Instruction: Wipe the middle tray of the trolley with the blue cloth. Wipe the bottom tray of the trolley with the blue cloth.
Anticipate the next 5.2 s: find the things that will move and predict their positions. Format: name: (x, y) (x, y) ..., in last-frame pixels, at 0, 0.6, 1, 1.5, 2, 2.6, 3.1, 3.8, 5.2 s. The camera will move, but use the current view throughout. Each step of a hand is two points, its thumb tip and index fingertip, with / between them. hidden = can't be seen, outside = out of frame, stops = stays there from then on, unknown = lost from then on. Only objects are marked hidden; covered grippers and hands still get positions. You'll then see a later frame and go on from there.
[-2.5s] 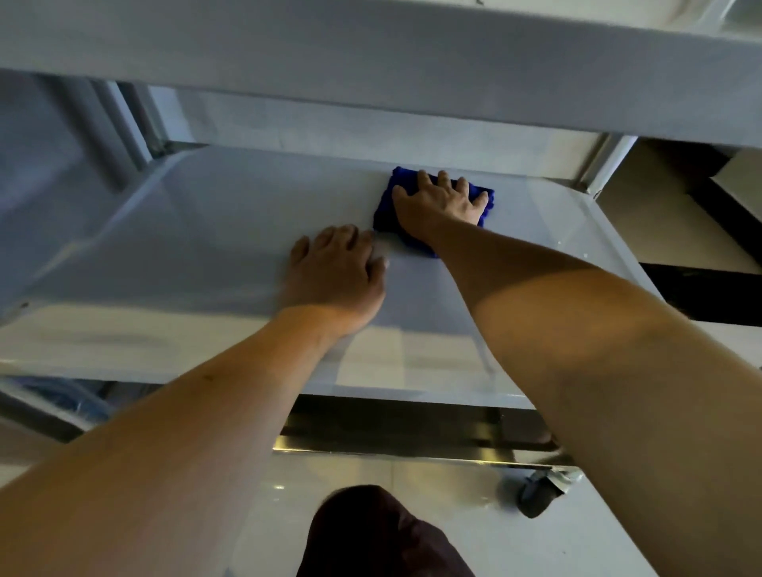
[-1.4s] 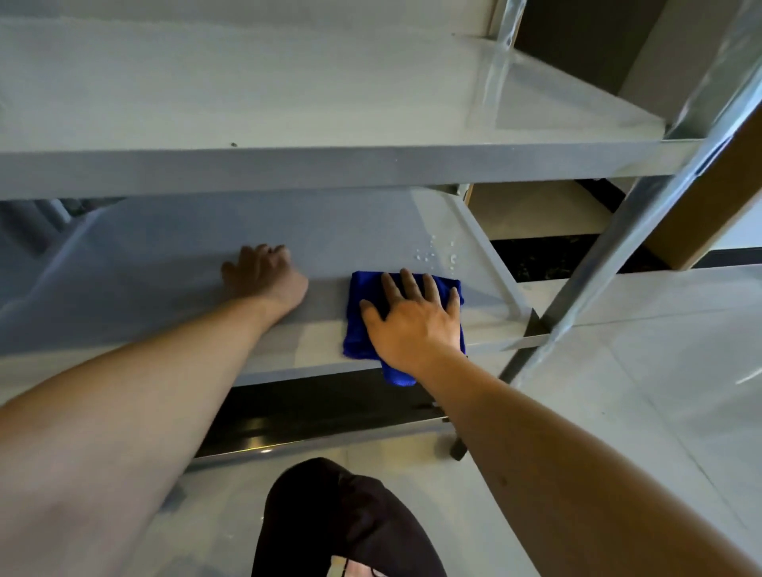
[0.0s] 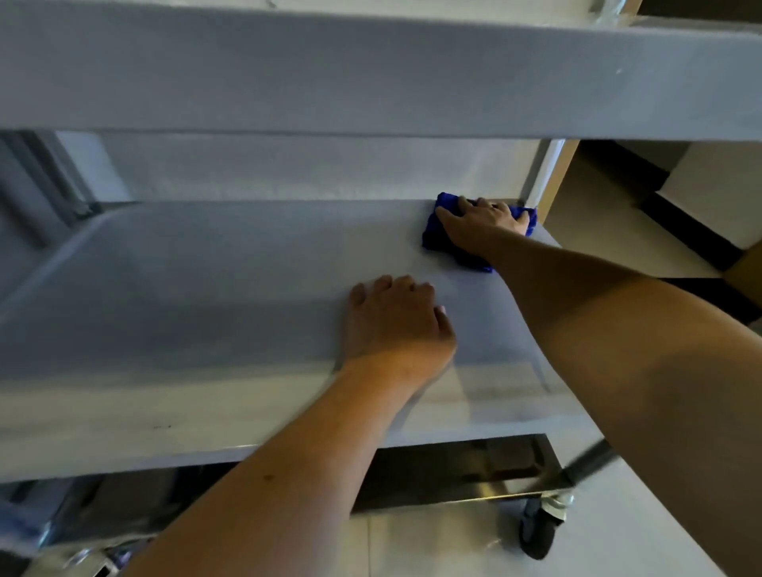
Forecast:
blue cloth: (476, 228) (282, 238) (164, 249) (125, 313) (316, 300) (547, 340) (474, 373) (24, 437) (180, 464)
left hand: (438, 299)/(424, 298) (126, 316)/(125, 320) (6, 322)/(17, 309) outside (230, 342)/(223, 325) (339, 370)/(318, 339) (281, 362)/(279, 334) outside (105, 474)/(109, 463)
right hand: (441, 209)/(461, 203) (216, 227)/(261, 211) (81, 240)/(142, 216) (35, 312)/(88, 264) (246, 287)/(291, 253) (494, 307)/(526, 281) (406, 340)/(450, 302) outside (129, 475)/(158, 425)

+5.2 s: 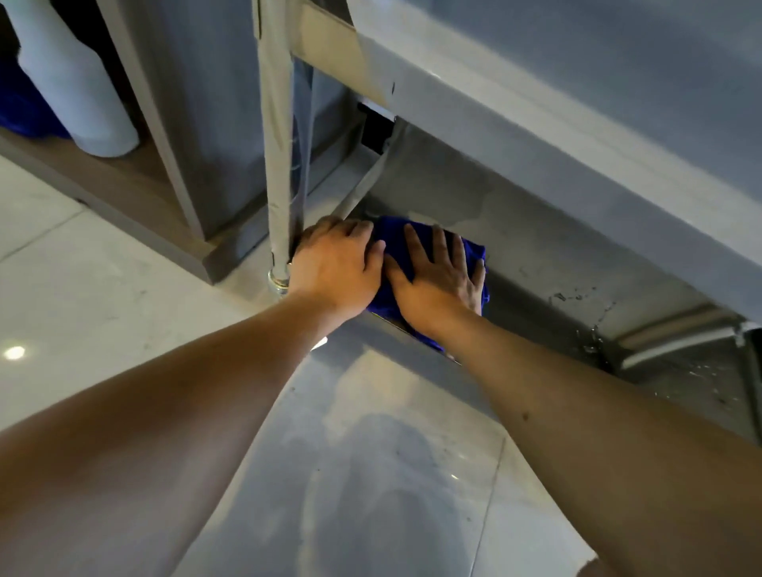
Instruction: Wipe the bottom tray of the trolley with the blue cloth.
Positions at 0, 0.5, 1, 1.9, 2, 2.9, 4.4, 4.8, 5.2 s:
blue cloth: (424, 274) (436, 219) (442, 204) (498, 300) (515, 293) (539, 241) (607, 347) (603, 289) (610, 275)
left hand: (375, 239)/(364, 232) (393, 237)/(366, 218) (390, 235)/(376, 228) (439, 255)/(441, 226) (457, 267)/(463, 239) (479, 281)/(480, 260) (569, 328)/(560, 304) (578, 336)/(554, 317) (579, 336)/(554, 316)
right hand: (388, 254)/(411, 224) (402, 190)/(436, 167) (412, 180)/(438, 157) (469, 272)/(502, 246) (482, 263)/(514, 240) (514, 217)/(539, 207) (577, 317)/(601, 291) (580, 264)/(603, 250) (589, 252)/(609, 245)

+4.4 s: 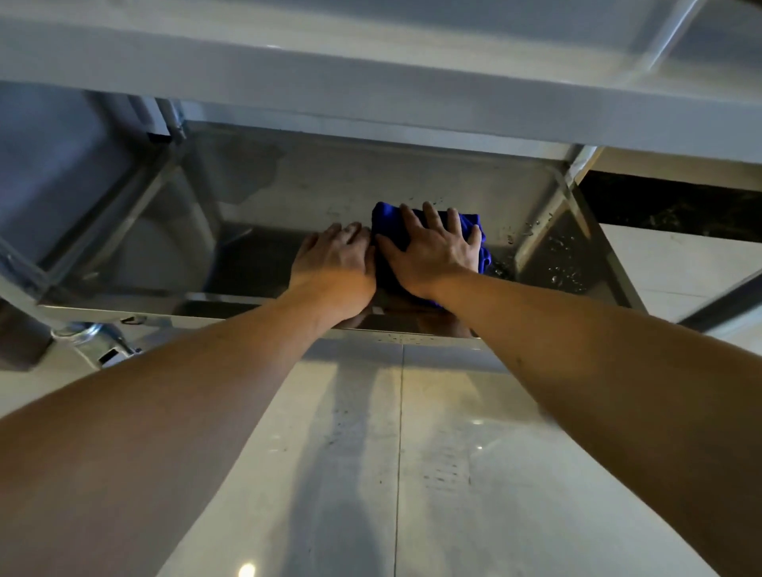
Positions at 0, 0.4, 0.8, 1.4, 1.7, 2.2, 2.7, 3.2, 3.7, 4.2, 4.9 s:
blue cloth: (429, 247) (421, 200) (426, 186) (471, 271) (523, 302) (556, 247) (535, 195) (486, 184) (285, 194) (224, 238) (585, 274)
left hand: (374, 245)/(369, 229) (385, 248)/(368, 243) (386, 248)/(368, 242) (385, 247)/(369, 241) (446, 244)/(432, 226) (495, 259)/(479, 255) (495, 256)/(479, 259) (423, 247)/(406, 233) (186, 236)/(186, 235) (176, 220)/(166, 196) (410, 258)/(399, 224)
right hand: (380, 232)/(403, 200) (383, 185)/(407, 166) (390, 172)/(415, 159) (426, 257)/(445, 221) (481, 284)/(496, 246) (518, 228)/(540, 206) (509, 174)/(530, 169) (457, 183)/(475, 167) (241, 191)/(257, 164) (173, 265)/(177, 225) (542, 275)/(562, 242)

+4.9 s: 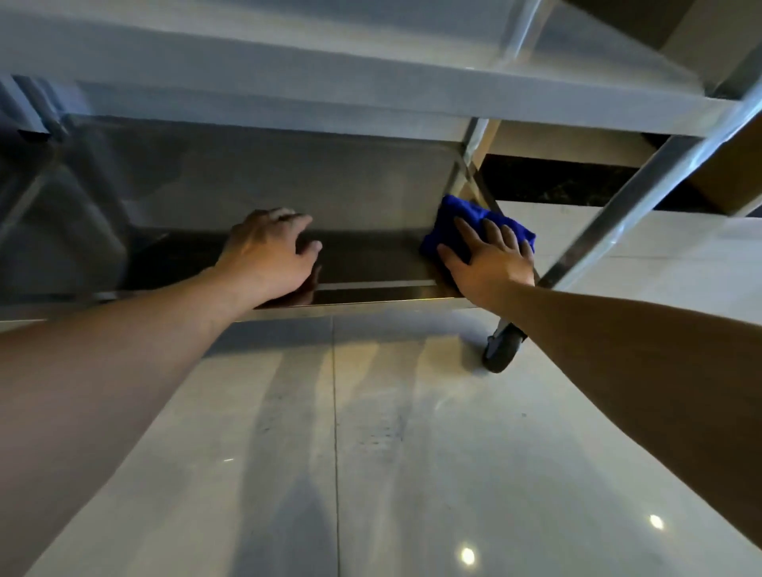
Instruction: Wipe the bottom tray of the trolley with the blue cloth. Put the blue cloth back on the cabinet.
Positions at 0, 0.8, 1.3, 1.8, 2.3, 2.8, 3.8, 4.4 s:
blue cloth: (479, 242) (205, 246) (83, 291) (165, 315) hidden hidden hidden hidden
left hand: (321, 239)/(308, 209) (133, 239)/(126, 214) (14, 229)/(2, 198) (44, 295)/(25, 265) unknown
right hand: (443, 245)/(459, 216) (135, 278)/(152, 226) (65, 354)/outside (165, 362)/(112, 304) unknown

